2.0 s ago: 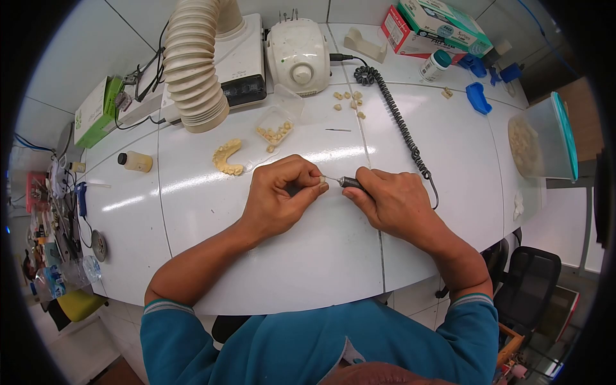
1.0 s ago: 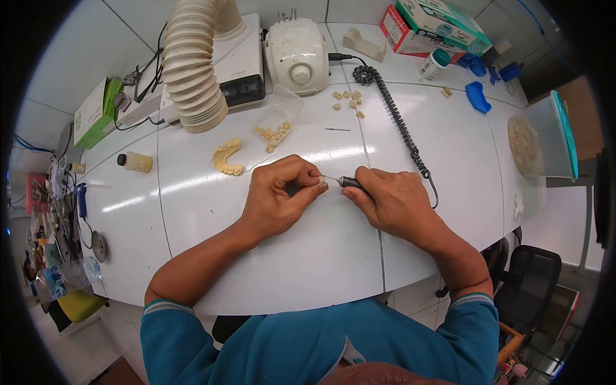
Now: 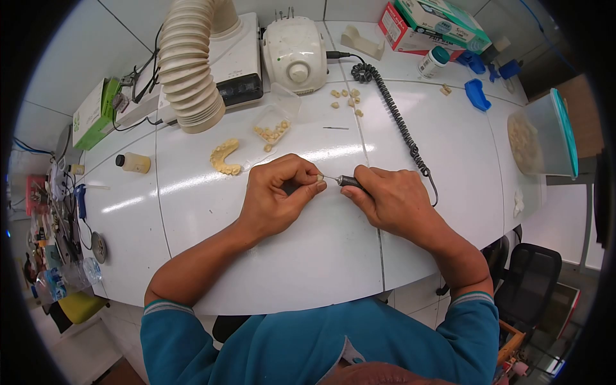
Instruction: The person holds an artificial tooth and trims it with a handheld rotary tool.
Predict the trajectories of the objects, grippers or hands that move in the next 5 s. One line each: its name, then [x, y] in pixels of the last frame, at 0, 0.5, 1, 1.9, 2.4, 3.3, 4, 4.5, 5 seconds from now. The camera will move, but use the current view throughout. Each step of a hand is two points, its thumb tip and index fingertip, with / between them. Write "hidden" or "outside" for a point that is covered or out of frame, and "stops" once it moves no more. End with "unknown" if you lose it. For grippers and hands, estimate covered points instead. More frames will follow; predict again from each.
left hand: [318, 187]/[306, 191] [319, 187]/[307, 189] [320, 183]/[309, 186] [316, 178]/[320, 171] [316, 185]/[314, 178] stops

